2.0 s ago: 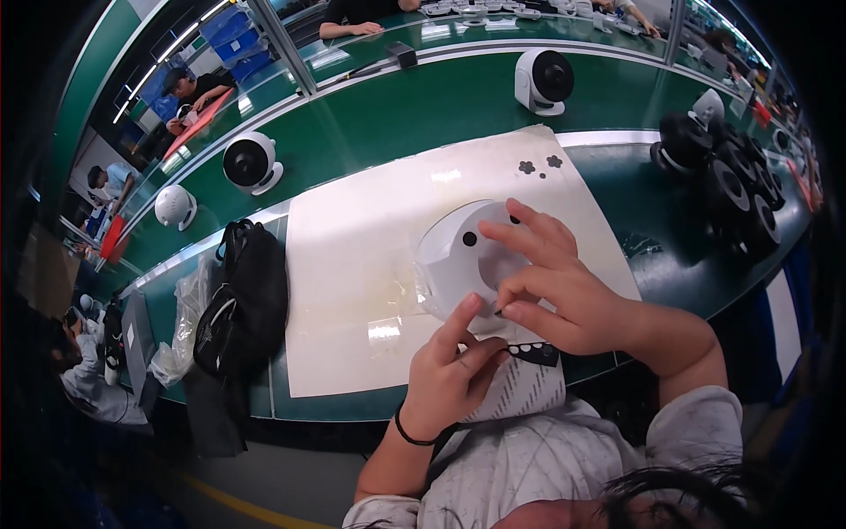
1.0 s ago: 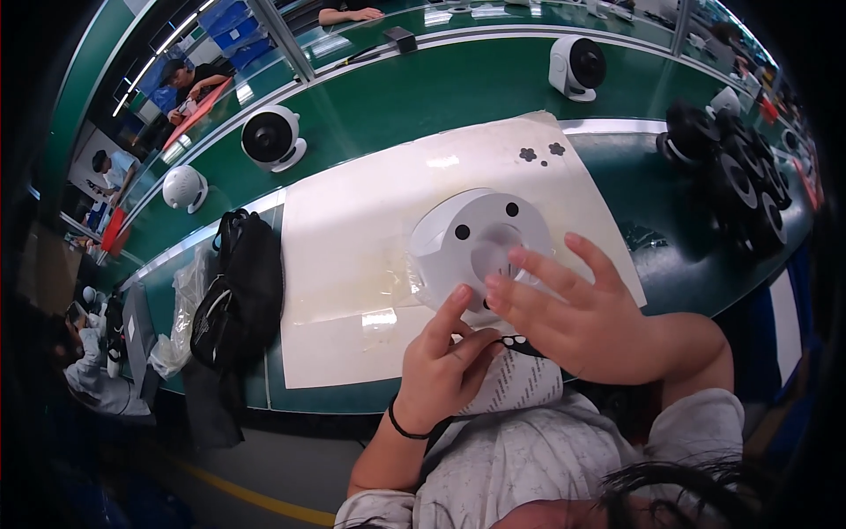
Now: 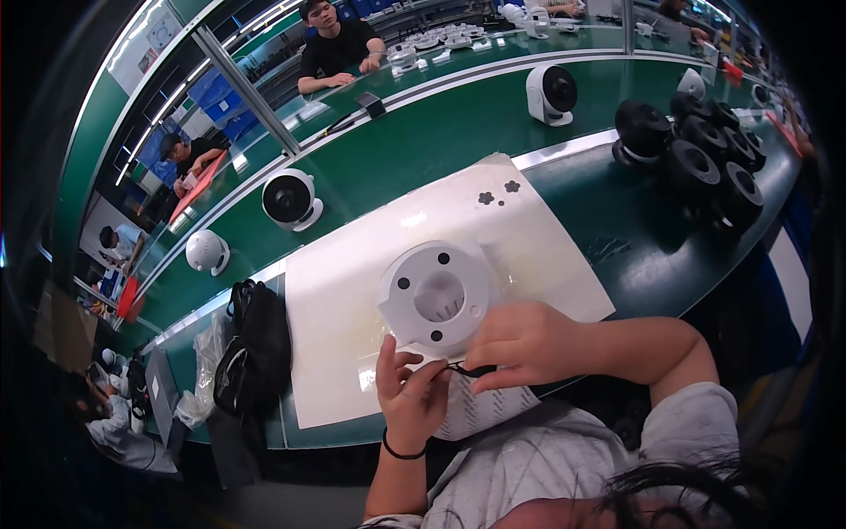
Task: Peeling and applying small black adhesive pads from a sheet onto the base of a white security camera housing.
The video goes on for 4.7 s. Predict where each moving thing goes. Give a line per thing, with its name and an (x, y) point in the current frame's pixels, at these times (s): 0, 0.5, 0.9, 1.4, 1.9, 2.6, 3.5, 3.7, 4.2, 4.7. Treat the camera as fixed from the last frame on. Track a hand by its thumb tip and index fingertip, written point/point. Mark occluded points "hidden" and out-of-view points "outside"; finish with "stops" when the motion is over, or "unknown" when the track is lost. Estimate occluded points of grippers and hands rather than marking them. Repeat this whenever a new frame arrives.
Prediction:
white security camera: (435, 296) (435, 296) (435, 296) (435, 296) (435, 296) (435, 296) (417, 303) (436, 254) (507, 115) (556, 97)
black adhesive pad sheet: (486, 399) (478, 392) (478, 388) (479, 395) (477, 395) (475, 396) (481, 401) (475, 403) (473, 406) (462, 403)
small black adhesive pad: (436, 336) (436, 336) (436, 336) (436, 336) (436, 336) (436, 336) (431, 346) (480, 287) hidden hidden
left hand: (444, 369)/(444, 361) (435, 372)/(431, 366) (437, 373)/(430, 367) (435, 378)/(431, 373) (438, 377)/(434, 369) (441, 375)/(437, 366) (442, 379)/(440, 373) (441, 381)/(440, 374) (444, 387)/(440, 377) (433, 376)/(428, 370)
right hand: (484, 387)/(476, 365) (478, 374)/(464, 351) (477, 369)/(464, 348) (478, 371)/(466, 360) (489, 340)/(490, 328) (481, 330)/(470, 321) (456, 313)/(446, 285) (487, 239)/(469, 216) (506, 148)/(512, 148) (492, 194)/(485, 182)

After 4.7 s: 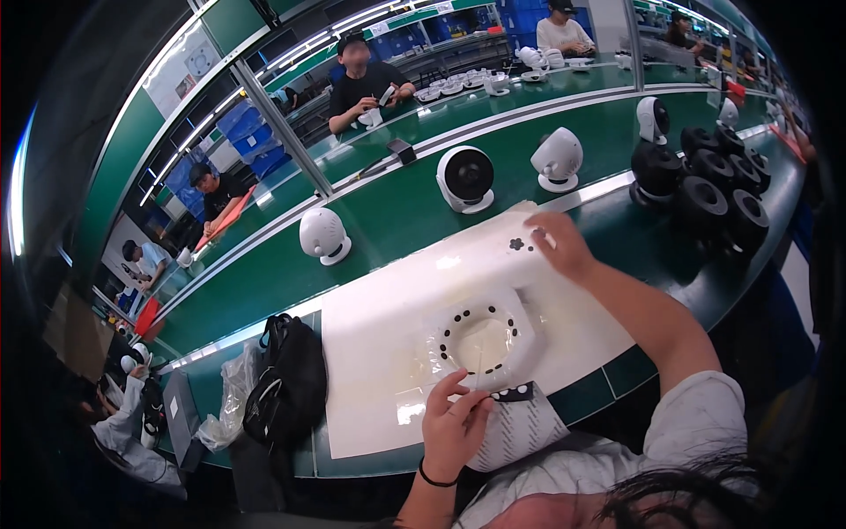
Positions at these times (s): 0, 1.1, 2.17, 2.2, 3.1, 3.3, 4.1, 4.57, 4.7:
white security camera: (325, 235) (325, 235) (325, 235) (325, 235) (325, 235) (325, 235) (406, 248) (406, 355) (415, 352)
black adhesive pad sheet: (518, 423) (510, 432) (498, 435) (499, 435) (498, 432) (501, 430) (487, 431) (477, 435) (475, 436)
left hand: (490, 400)/(487, 394) (476, 402)/(472, 396) (475, 413)/(462, 407) (475, 411)/(461, 405) (482, 418)/(477, 403) (485, 420)/(478, 408) (474, 417)/(465, 409) (457, 408)/(450, 402) (454, 408)/(446, 401)
right hand: (538, 237)/(531, 226) (509, 400)/(496, 388) (498, 412)/(479, 394) (498, 408)/(477, 387) (493, 387)/(466, 349) (439, 279)/(433, 261) (436, 222)/(442, 213) (437, 308)/(436, 307) (440, 308)/(443, 301)

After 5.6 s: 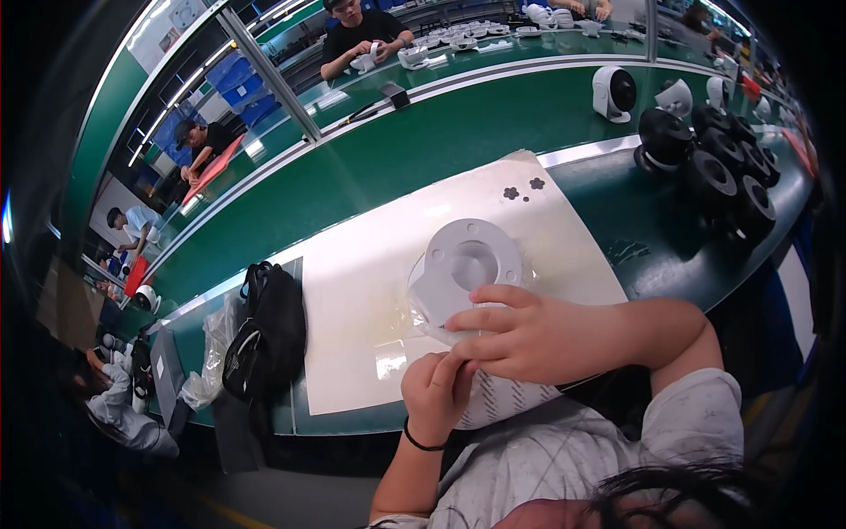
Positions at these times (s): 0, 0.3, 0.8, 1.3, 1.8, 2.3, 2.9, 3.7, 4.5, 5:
black adhesive pad sheet: (506, 398) (497, 395) (490, 398) (489, 386) (488, 386) (491, 386) (483, 459) (370, 388) (405, 389) (442, 411)
small black adhesive pad: hidden hidden hidden (452, 229) (450, 235) (474, 239) stops
left hand: (473, 361)/(465, 352) (468, 359)/(457, 350) (458, 358)/(451, 350) (465, 359)/(454, 349) (466, 360)/(457, 349) (462, 357)/(456, 349) (431, 481)/(459, 449) (319, 378)/(322, 397) (366, 424)/(361, 410) (443, 427)/(349, 387)
right hand: (499, 363)/(488, 360) (486, 357)/(482, 352) (482, 360)/(468, 354) (461, 227)/(458, 226) (471, 243)/(464, 233) (480, 243)/(467, 198) (482, 426)/(470, 432) (481, 342)/(470, 328) (485, 429)/(446, 393) (484, 406)/(444, 376)

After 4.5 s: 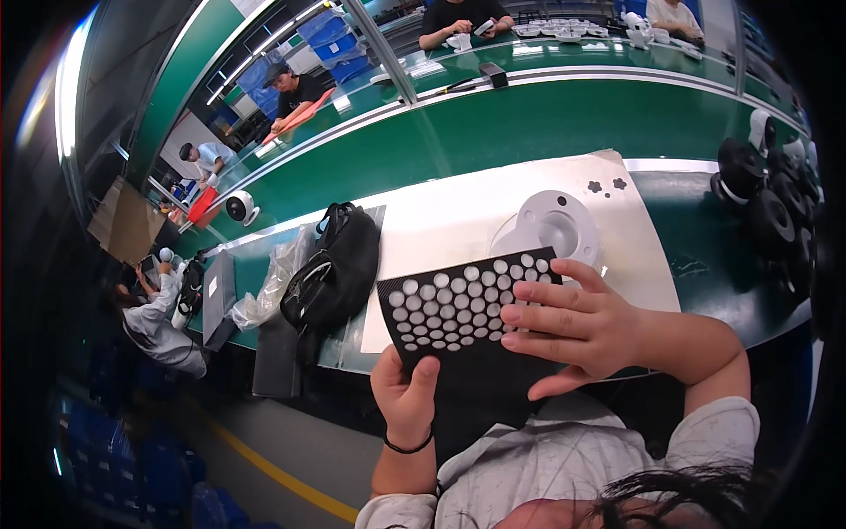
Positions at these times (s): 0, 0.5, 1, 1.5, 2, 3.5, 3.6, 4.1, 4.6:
black adhesive pad sheet: (473, 331) (500, 361) (519, 377) (523, 377) (537, 379) (573, 349) (573, 351) (570, 359) (579, 344)
left hand: (427, 357)/(424, 345) (495, 380)/(417, 322) (491, 367)/(476, 362) (504, 364)/(492, 362) (519, 366)/(507, 364) (550, 346)/(549, 330) stops
right hand: (535, 387)/(512, 339) (540, 364)/(510, 327) (543, 352)/(534, 337) (544, 341)/(524, 325) (560, 341)/(529, 323) (590, 277)/(561, 196) (587, 274)/(559, 190) (573, 292)/(539, 234) (593, 270)/(563, 208)

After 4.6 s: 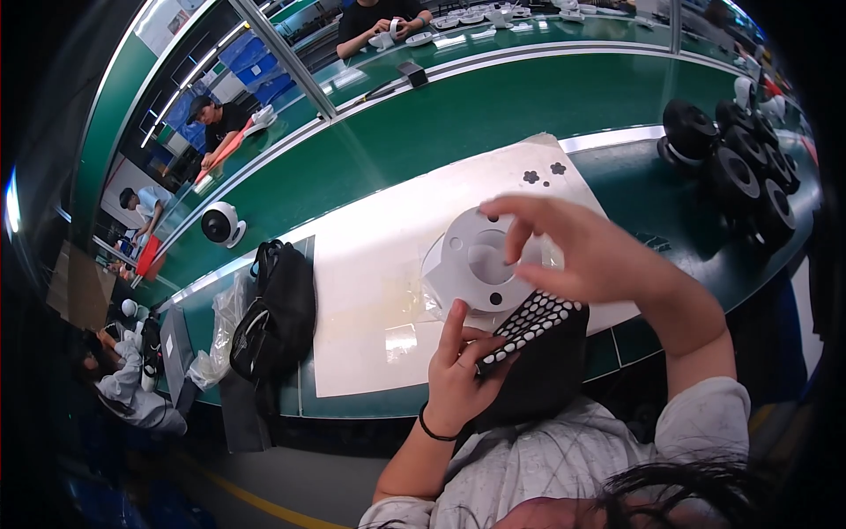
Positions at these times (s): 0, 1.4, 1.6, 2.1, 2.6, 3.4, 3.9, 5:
black adhesive pad sheet: (531, 348) (537, 347) (536, 345) (538, 348) (542, 343) (534, 352) (537, 347) (527, 375)
small black adhesive pad: (493, 217) (493, 217) (493, 217) (493, 217) (493, 217) (493, 217) (493, 217) (491, 262)
small black adhesive pad: (496, 299) (496, 299) (496, 299) (496, 299) (496, 299) (496, 299) (496, 299) (480, 331)
left hand: (506, 352)/(499, 338) (504, 354)/(496, 342) (503, 353)/(495, 342) (505, 354)/(498, 341) (513, 353)/(503, 341) (515, 356)/(504, 342) (511, 361)/(499, 347) (493, 397)/(482, 382)
right hand: (530, 276)/(483, 218) (557, 293)/(520, 262) (565, 274)/(523, 237) (556, 279)/(516, 251) (484, 245)/(476, 235) (482, 291)/(466, 243) (520, 226)/(508, 210) (536, 326)/(515, 303)

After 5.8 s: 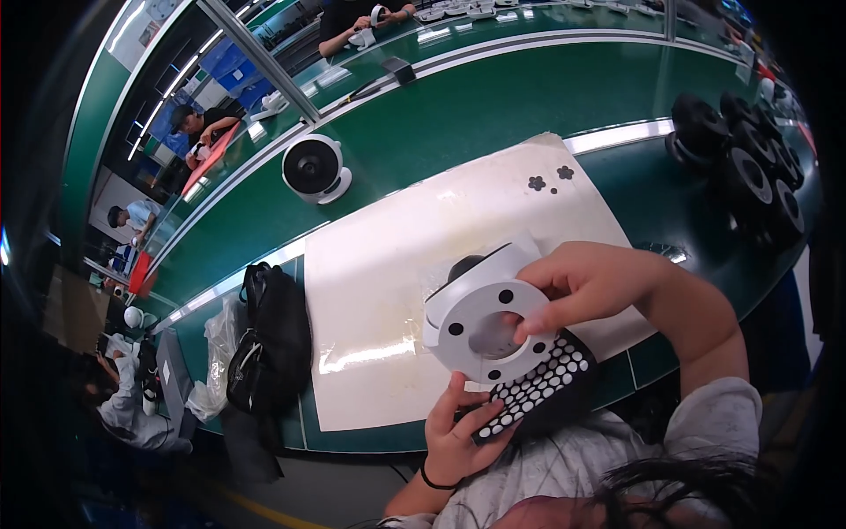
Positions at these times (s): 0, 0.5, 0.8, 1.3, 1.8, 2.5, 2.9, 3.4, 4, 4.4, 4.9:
white security camera: (488, 315) (517, 123) (553, 89) (568, 79) stops
white security camera: (316, 168) (316, 168) (316, 168) (316, 168) (316, 168) (347, 154) (327, 187) (351, 184) (372, 218) (388, 211) (399, 214)
black adhesive pad sheet: (541, 387) (539, 385) (539, 385) (540, 387) (538, 374) (546, 369) stops
left hand: (509, 416)/(497, 402) (516, 411)/(504, 395) (518, 410)/(504, 396) (512, 397)/(500, 380) (516, 367)/(510, 352) (514, 387)/(514, 370) (512, 391)/(514, 371) (507, 394)/(519, 372) stops
right hand: (536, 337)/(516, 327) (541, 138)/(542, 137) (540, 127)/(550, 122) (483, 179)/(488, 168) (443, 203)/(438, 189) (411, 166)/(408, 149) (426, 217)/(401, 197) (426, 205)/(403, 202) (414, 246)/(401, 245) (428, 257)/(419, 245) (429, 264)/(421, 248)

